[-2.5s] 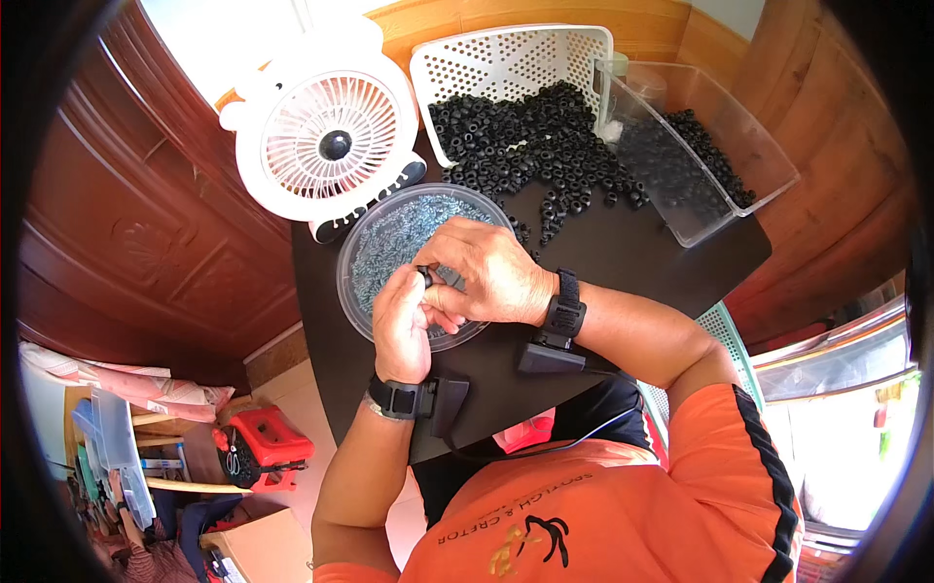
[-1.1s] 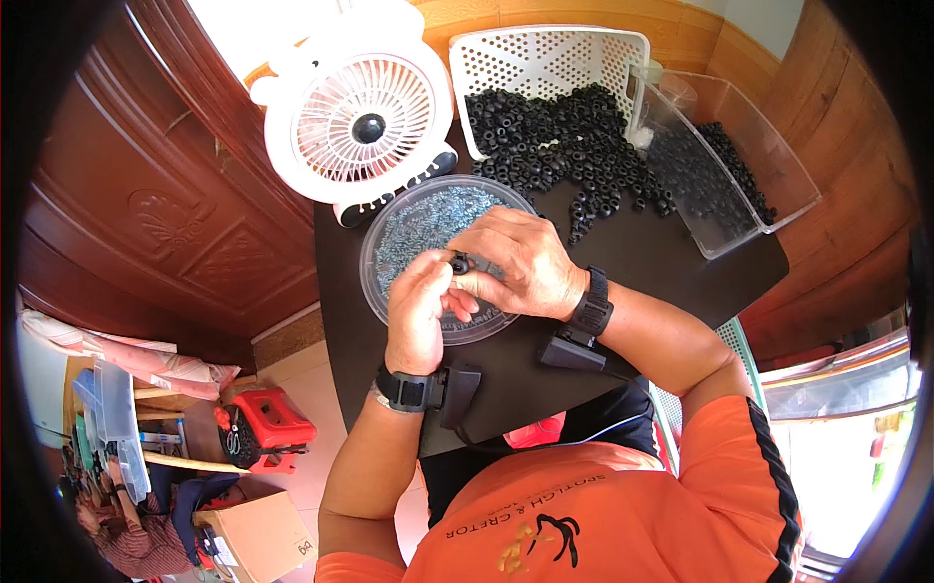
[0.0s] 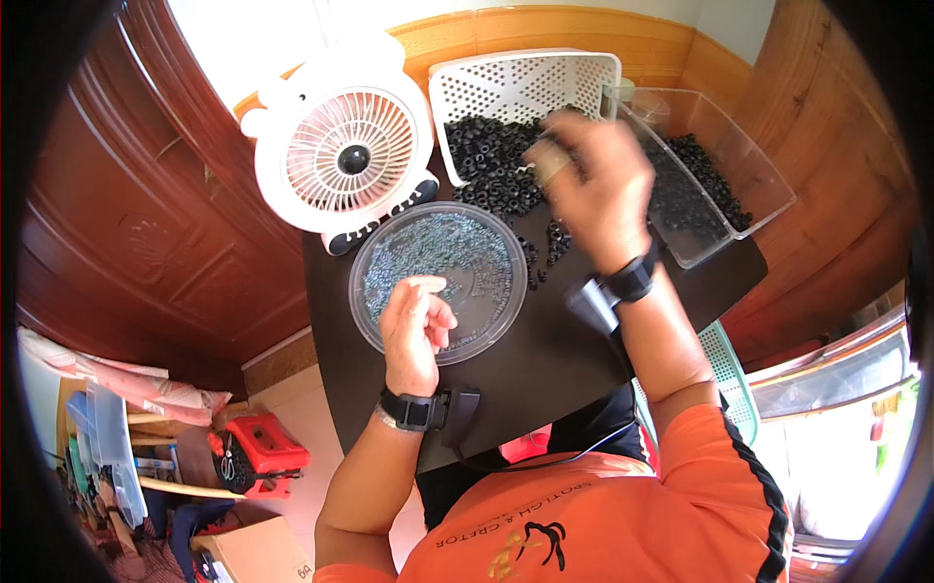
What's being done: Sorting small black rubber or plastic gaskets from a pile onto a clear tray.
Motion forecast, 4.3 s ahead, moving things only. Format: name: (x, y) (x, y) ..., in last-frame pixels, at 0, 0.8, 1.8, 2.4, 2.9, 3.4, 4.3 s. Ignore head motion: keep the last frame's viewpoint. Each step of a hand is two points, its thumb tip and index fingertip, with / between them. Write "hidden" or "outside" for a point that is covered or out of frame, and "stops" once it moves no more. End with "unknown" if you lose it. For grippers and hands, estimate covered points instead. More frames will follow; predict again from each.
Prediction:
small black gasket: hidden hidden (451, 281) (423, 276) (402, 272) (409, 277) (398, 270)
left hand: (414, 286)/(441, 284) (419, 278)/(437, 283) (442, 287)/(453, 284) (380, 267)/(398, 278) (393, 269)/(407, 278) (402, 276)/(413, 281) (394, 271)/(405, 275)
right hand: (541, 154)/(557, 123) (529, 237)/(527, 227) (455, 300)/(454, 273) (480, 282)/(473, 273) (464, 297)/(463, 292) (467, 286)/(465, 281) (459, 267)/(457, 262)

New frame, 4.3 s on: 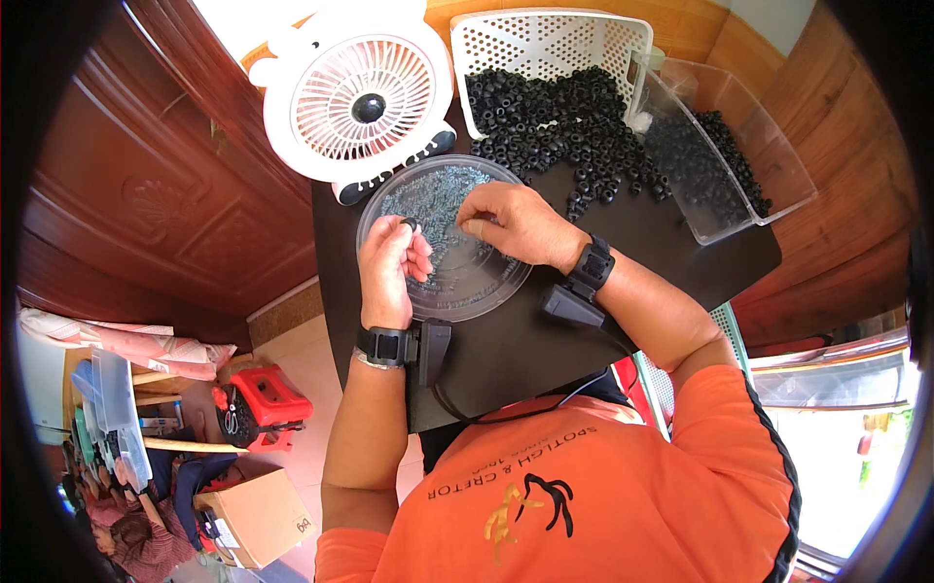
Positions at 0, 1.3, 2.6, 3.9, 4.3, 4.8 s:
small black gasket: (409, 224) (453, 244) (452, 239) (465, 243) stops
left hand: (404, 225)/(416, 230) (451, 248)/(458, 246) (450, 243)/(458, 236) (458, 247)/(469, 246) stops
right hand: (472, 223)/(469, 218) (456, 234)/(456, 235) (532, 164)/(523, 156) (470, 217)/(459, 218) (468, 226)/(459, 224) (467, 228)/(460, 224)

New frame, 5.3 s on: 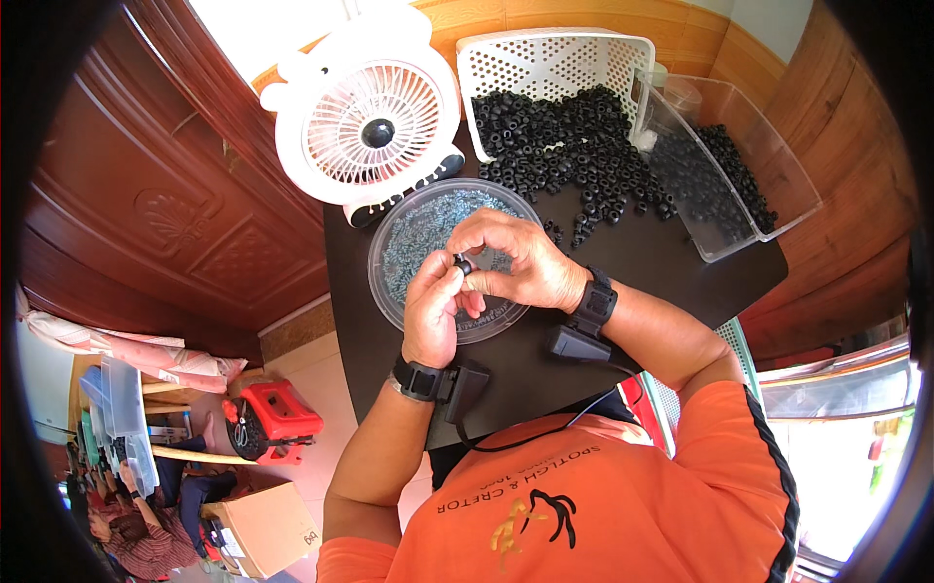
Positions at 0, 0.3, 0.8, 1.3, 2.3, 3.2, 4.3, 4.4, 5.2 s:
small black plastic insert: (460, 258) (459, 265) (462, 258) (466, 263) (462, 268) (461, 275) (463, 279) (463, 281) (461, 271)
left hand: (451, 264)/(468, 269) (448, 263)/(467, 269) (450, 264)/(478, 271) (454, 268)/(478, 270) (446, 268)/(476, 271) (445, 269)/(473, 265) (447, 284)/(479, 279) (448, 284)/(479, 281) (445, 268)/(474, 268)

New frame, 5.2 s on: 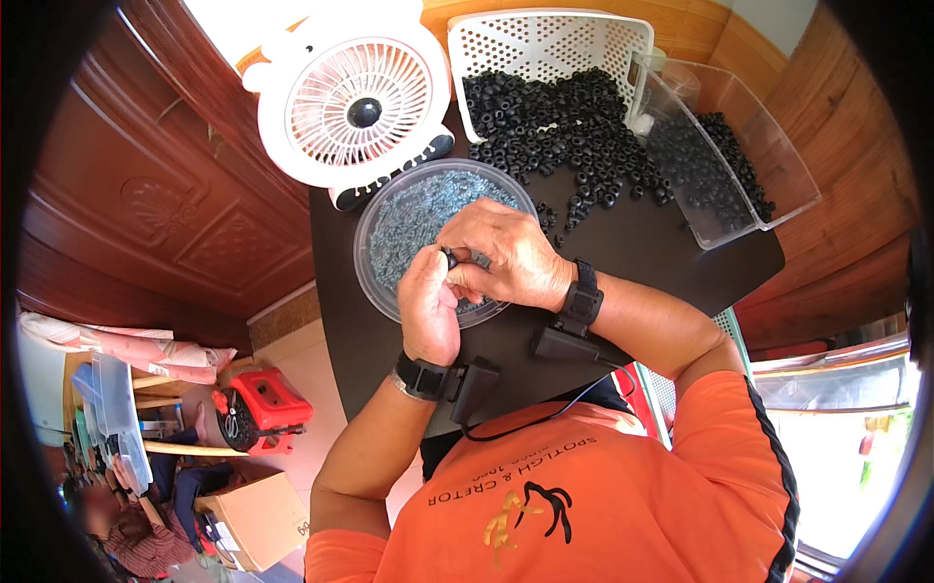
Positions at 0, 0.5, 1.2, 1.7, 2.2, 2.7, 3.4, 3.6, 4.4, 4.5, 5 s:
small black gasket: hidden hidden hidden hidden (463, 250) (455, 255) (373, 233) (378, 233) (456, 250) (458, 252) (443, 248)
left hand: (431, 254)/(462, 254) (430, 262)/(460, 275) (435, 249)/(459, 252) (436, 251)/(456, 251) (457, 257)/(469, 249) (439, 251)/(460, 251) (365, 237)/(380, 230) (371, 235)/(385, 232) (458, 256)/(464, 251) (460, 259)/(462, 251) (446, 255)/(449, 253)
right hand: (455, 278)/(449, 250) (452, 287)/(455, 262) (663, 89)/(678, 72) (567, 201)/(566, 189) (470, 266)/(459, 245) (464, 269)/(452, 244) (471, 257)/(463, 248) (465, 256)/(458, 249) (471, 229)/(456, 219) (469, 237)/(454, 227) (479, 238)/(471, 232)

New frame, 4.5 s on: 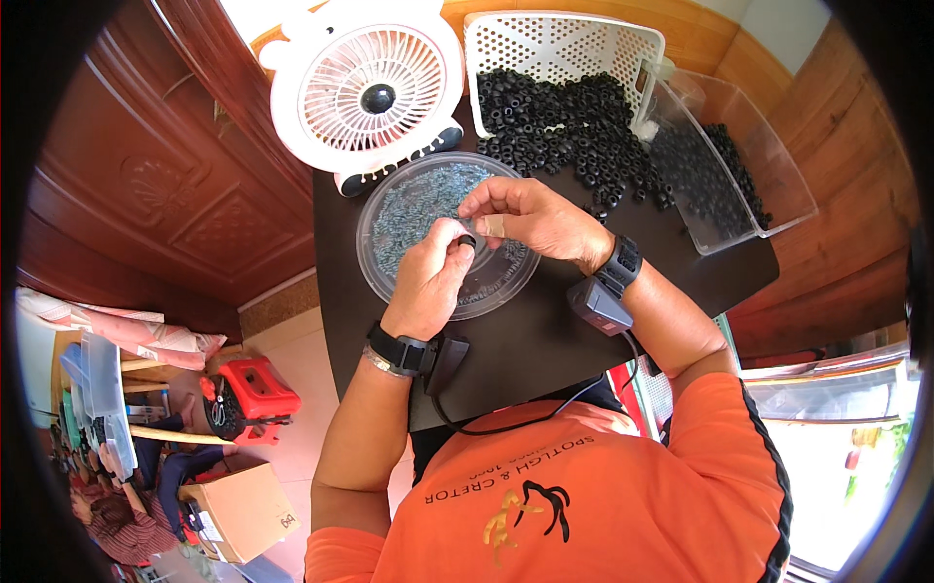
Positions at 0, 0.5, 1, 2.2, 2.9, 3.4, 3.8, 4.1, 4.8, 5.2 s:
left hand: (467, 248)/(469, 240) (453, 243)/(455, 241) (423, 222)/(430, 229) (438, 232)/(453, 232) (456, 240)/(464, 236) (453, 242)/(473, 241) (461, 243)/(475, 243) (464, 245)/(480, 243) (459, 238)/(472, 242) (455, 239)/(470, 246)
right hand: (479, 225)/(464, 216) (486, 229)/(478, 223) (488, 275)/(486, 269) (459, 250)/(451, 231) (581, 204)/(580, 195) (475, 213)/(465, 204) (477, 218)/(460, 211) (477, 210)/(464, 214) (477, 223)/(478, 228) (470, 227)/(468, 228)

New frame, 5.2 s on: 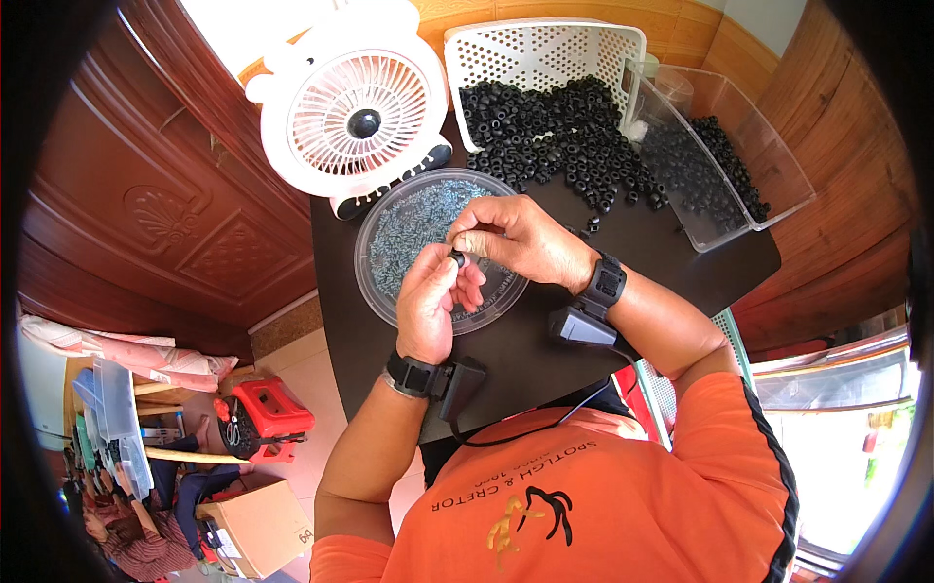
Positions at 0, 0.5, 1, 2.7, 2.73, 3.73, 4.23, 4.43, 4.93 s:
left hand: (447, 256)/(463, 262) (439, 258)/(457, 262) (442, 254)/(467, 258) (435, 257)/(463, 272) (435, 258)/(464, 274) (436, 255)/(462, 256) (419, 253)/(453, 264) (423, 249)/(455, 258) (432, 250)/(453, 262)
right hand: (459, 244)/(458, 244) (455, 249)/(456, 242) (459, 267)/(455, 237) (460, 270)/(452, 242) (459, 272)/(452, 245) (460, 250)/(460, 243) (453, 245)/(459, 242) (609, 102)/(613, 97) (526, 173)/(523, 167)

